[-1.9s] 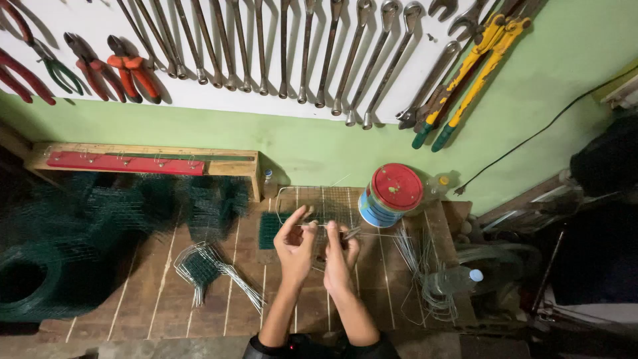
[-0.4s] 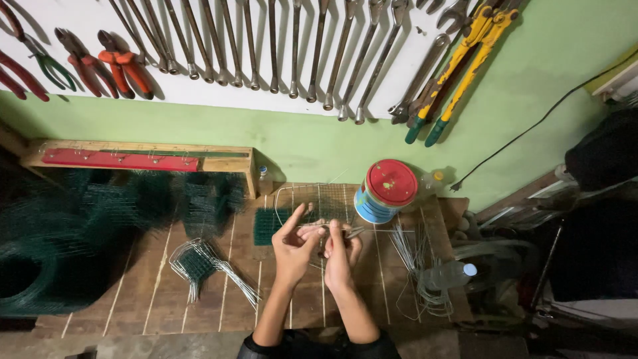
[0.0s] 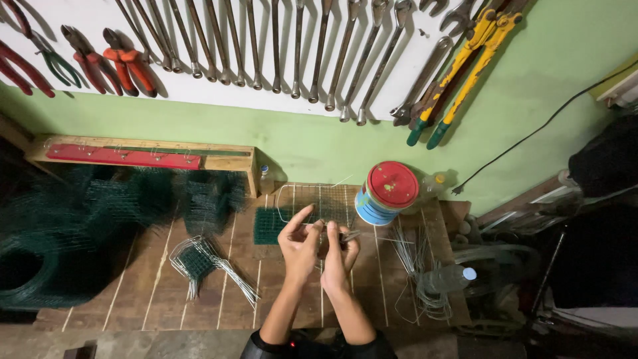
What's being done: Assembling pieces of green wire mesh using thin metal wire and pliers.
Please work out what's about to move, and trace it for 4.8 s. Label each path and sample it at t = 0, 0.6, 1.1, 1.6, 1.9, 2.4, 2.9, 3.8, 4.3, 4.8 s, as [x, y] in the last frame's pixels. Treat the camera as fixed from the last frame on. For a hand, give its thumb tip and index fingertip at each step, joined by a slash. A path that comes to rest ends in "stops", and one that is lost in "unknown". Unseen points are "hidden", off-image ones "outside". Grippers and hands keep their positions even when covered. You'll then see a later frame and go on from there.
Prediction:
red-handled needle-nose pliers: [344, 238] [350, 234] [344, 239] [325, 241] [281, 264] [262, 273] [251, 271] [310, 280] stops
bent wire frame with mesh attached: [309, 209] [312, 215] [270, 217] [220, 244] [200, 257] [194, 258] [199, 259] [222, 256] hidden hidden
left hand: [319, 224]/[313, 207] [308, 225]/[299, 203] [249, 224]/[234, 205] [196, 247]/[197, 251] [199, 261]/[199, 267] [182, 283]/[156, 247] [211, 280]/[172, 262] [235, 283]/[202, 269] [310, 288]/[292, 269] [376, 292]/[367, 276]
right hand: [333, 225]/[328, 232] [341, 222]/[337, 231] [346, 220]/[340, 216] [301, 235]/[297, 233] [263, 269]/[254, 247] [239, 279]/[251, 281] [231, 272]/[232, 263] [299, 286]/[301, 272] [343, 288]/[347, 278] [403, 290]/[405, 284]

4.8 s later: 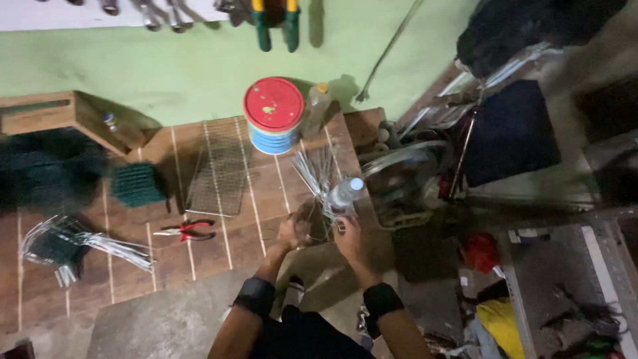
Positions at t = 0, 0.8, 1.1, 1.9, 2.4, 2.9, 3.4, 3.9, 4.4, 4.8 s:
bent wire frame: hidden [322, 212] [318, 220] [276, 167] [213, 157] [200, 149] [157, 133] stops
left hand: [310, 224]/[303, 209] [328, 222]/[326, 205] [312, 209]/[312, 198] [262, 173]/[256, 146] [196, 155]/[194, 135] [183, 147]/[184, 130] [146, 127]/[141, 110] [150, 134]/[149, 119] [145, 137]/[142, 122] [144, 135]/[141, 120]
right hand: [334, 223]/[337, 217] [324, 222]/[324, 212] [326, 224]/[324, 216] [302, 168]/[299, 160] [237, 157]/[232, 151] [217, 145]/[215, 138] [218, 155]/[232, 130] [205, 157]/[225, 126] [204, 148]/[227, 121] [212, 142]/[225, 112]

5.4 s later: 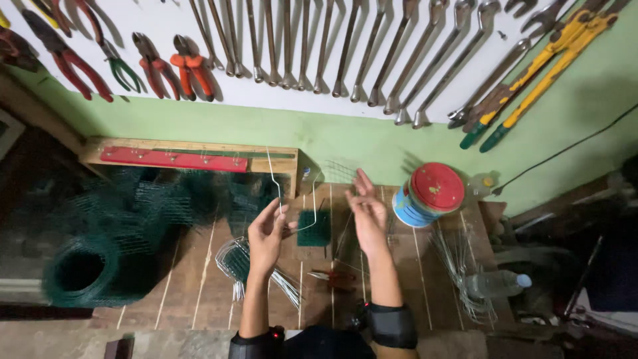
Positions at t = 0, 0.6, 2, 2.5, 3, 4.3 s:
bent wire frame: [291, 219] [307, 219] [324, 215] [326, 216] [336, 215] [346, 210]
small green mesh square: [342, 174] [345, 202] [330, 219] [328, 219] [336, 218] [346, 213]
left hand: [282, 215]/[278, 200] [298, 216]/[293, 197] [328, 233]/[305, 200] [330, 233]/[308, 200] [340, 231]/[321, 197] [355, 229]/[333, 192]
right hand: [353, 202]/[355, 202] [351, 217]/[350, 206] [336, 223]/[348, 203] [359, 216]/[370, 207] [361, 214]/[365, 197] [375, 212]/[377, 190]

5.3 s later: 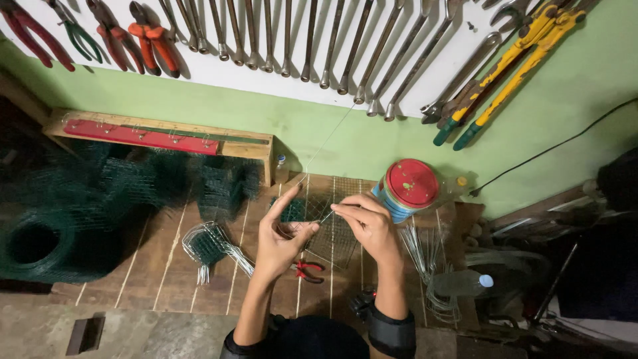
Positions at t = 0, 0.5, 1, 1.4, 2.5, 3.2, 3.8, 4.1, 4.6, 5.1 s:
red-handled needle-nose pliers: [303, 269] [303, 269] [303, 269] [303, 269] [294, 268] [305, 268] [299, 220] [300, 222] [298, 223] [303, 212]
bent wire frame: [307, 210] [306, 209] [298, 206] [287, 204] [262, 203] [249, 204] [260, 207] [264, 209] [265, 212] [270, 219]
small green mesh square: [306, 211] [305, 211] [296, 210] [286, 207] [262, 209] [251, 211] [260, 213] [263, 216] stops
left hand: [315, 225]/[296, 187] [316, 226]/[296, 187] [304, 223]/[282, 187] [295, 221]/[276, 186] [269, 225]/[251, 193] [261, 223]/[238, 190] [269, 227]/[248, 195] [273, 231]/[255, 200] [268, 237]/[255, 194] [264, 240]/[263, 197]
right hand: [338, 213]/[334, 204] [338, 207]/[336, 203] [329, 209]/[346, 188] [318, 204]/[337, 190] [290, 276]/[293, 251] [301, 261]/[301, 258] [298, 218]/[301, 215] [298, 218]/[302, 219] [290, 223]/[298, 217] [286, 227]/[299, 209]

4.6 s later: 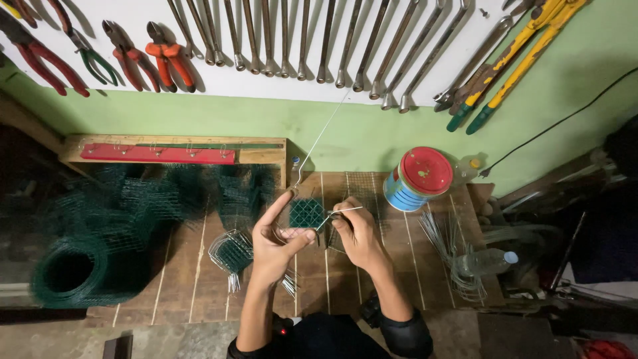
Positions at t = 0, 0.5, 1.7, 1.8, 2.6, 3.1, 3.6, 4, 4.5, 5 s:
red-handled needle-nose pliers: [341, 217] [345, 206] [330, 225] [329, 225] [335, 225] [341, 213] [362, 205] [371, 202] [380, 200] [369, 214]
bent wire frame: [305, 210] [311, 216] [305, 210] [303, 209] [301, 205] [307, 197] [312, 196] [323, 195] [329, 197] [329, 194]
small green mesh square: [305, 215] [307, 218] [297, 219] [295, 218] [301, 213] [305, 205] [312, 204] [322, 204] [328, 205] [330, 201]
left hand: [311, 234]/[291, 194] [309, 237]/[300, 196] [306, 225]/[306, 215] [305, 224]/[304, 214] [307, 223]/[291, 196] [313, 219]/[299, 194] [317, 216]/[303, 192] [330, 218]/[317, 194] [340, 217]/[317, 188] [341, 216]/[314, 183]
right hand: [333, 218]/[336, 212] [330, 223]/[336, 204] [334, 212]/[326, 223] [334, 212]/[327, 225] [340, 208]/[329, 224] [341, 210]/[337, 218] [352, 204]/[343, 208] [352, 200]/[347, 202] [361, 201]/[355, 201] [380, 208]/[360, 202]

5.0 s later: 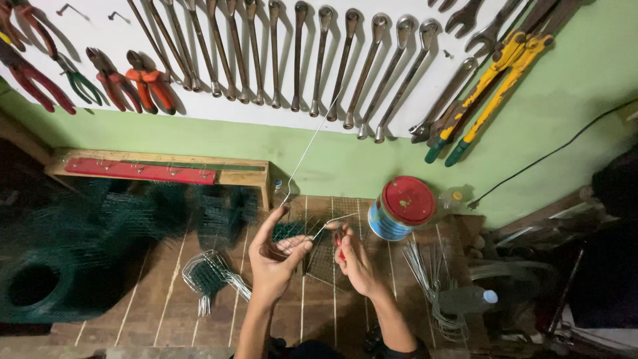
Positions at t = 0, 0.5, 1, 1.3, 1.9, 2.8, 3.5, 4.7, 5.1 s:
red-handled needle-nose pliers: [339, 242] [345, 241] [343, 237] [336, 230] [320, 227] [341, 247] [341, 244] [363, 233] [377, 235]
bent wire frame: [298, 220] [307, 225] [308, 220] [301, 217] [285, 217] [280, 222] [286, 221] [311, 230] [327, 237]
small green mesh square: [297, 228] [306, 231] [306, 227] [297, 224] [282, 223] [275, 228] [282, 227] [320, 222] [330, 229]
left hand: [307, 244]/[282, 209] [315, 248]/[292, 209] [314, 246]/[291, 205] [305, 243]/[287, 200] [285, 246]/[273, 201] [285, 247]/[267, 204] [293, 246]/[271, 205] [303, 234]/[293, 234] [332, 246]/[313, 225]
right hand: [350, 237]/[331, 230] [345, 243]/[336, 236] [342, 239]/[339, 235] [335, 232]/[332, 223] [310, 227]/[314, 220] [324, 236]/[320, 230] [331, 234]/[325, 231] [344, 227]/[344, 218] [372, 223]/[365, 228]

